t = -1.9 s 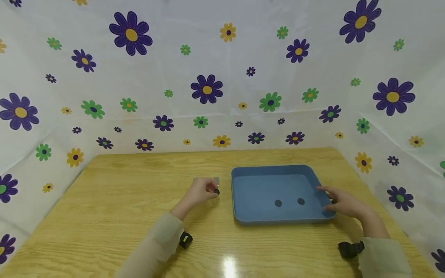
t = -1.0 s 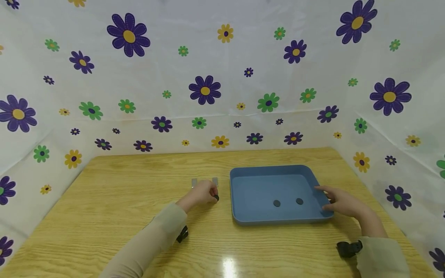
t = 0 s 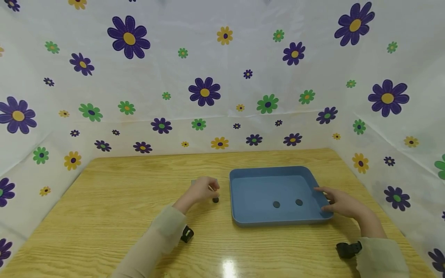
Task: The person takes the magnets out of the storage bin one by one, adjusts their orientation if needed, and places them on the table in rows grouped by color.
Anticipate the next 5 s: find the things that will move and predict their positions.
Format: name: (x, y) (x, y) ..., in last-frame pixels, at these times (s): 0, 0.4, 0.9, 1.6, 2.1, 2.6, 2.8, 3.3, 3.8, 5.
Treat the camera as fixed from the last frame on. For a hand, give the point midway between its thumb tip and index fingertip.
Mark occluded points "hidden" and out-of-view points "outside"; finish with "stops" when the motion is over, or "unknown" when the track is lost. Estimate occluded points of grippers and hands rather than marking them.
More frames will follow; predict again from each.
left hand: (220, 191) (231, 187) (253, 185) (272, 191) (277, 196) (278, 200) (278, 201) (279, 203) (277, 205) (277, 199)

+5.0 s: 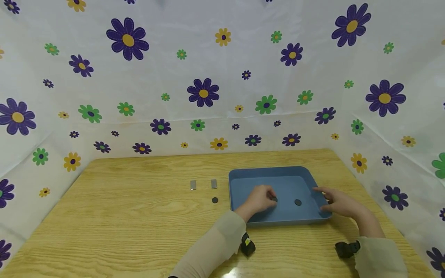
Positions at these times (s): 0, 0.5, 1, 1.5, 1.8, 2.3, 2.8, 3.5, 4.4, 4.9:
black round magnet: (275, 200) (276, 192) (276, 189) (265, 187) (253, 187) (225, 186) (206, 193) (201, 200) stops
left hand: (276, 199) (278, 190) (277, 188) (267, 186) (255, 186) (227, 185) (209, 192) (204, 199) stops

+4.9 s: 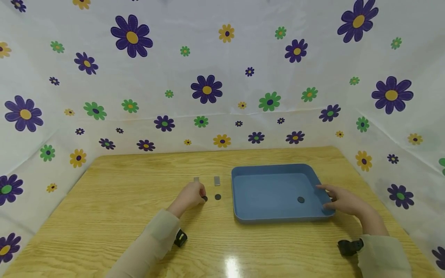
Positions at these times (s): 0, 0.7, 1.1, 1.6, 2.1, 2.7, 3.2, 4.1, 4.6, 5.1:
left hand: (207, 198) (211, 190) (222, 183) (245, 180) (265, 179) (289, 184) (299, 190) (302, 197) (302, 203) (302, 201)

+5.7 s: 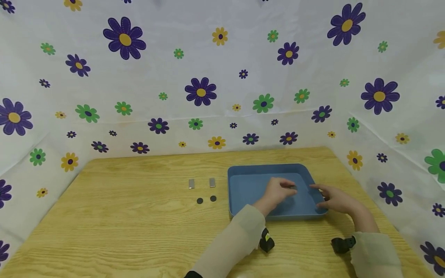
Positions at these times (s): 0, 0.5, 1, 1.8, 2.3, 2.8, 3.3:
black round magnet: (294, 188) (280, 182) (243, 179) (196, 187) (187, 195) (185, 201) (183, 201)
left hand: (296, 187) (281, 180) (245, 178) (199, 184) (189, 193) (187, 198) (185, 200)

